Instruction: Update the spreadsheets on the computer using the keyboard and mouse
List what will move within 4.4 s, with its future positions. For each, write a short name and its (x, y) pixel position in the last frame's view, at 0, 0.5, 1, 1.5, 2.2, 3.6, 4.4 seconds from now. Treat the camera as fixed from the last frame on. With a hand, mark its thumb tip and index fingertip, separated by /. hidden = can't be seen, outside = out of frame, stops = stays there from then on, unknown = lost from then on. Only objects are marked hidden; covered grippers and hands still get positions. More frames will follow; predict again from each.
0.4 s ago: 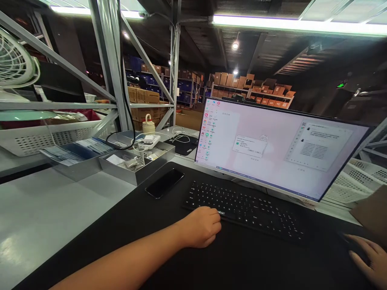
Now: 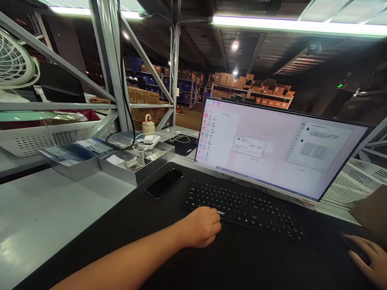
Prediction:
left hand: (213, 232)/(211, 235) (213, 232)/(212, 234) (212, 230)/(212, 233) (211, 227)/(212, 232) (210, 226)/(212, 233) (211, 211)/(214, 198) (211, 210)/(214, 197)

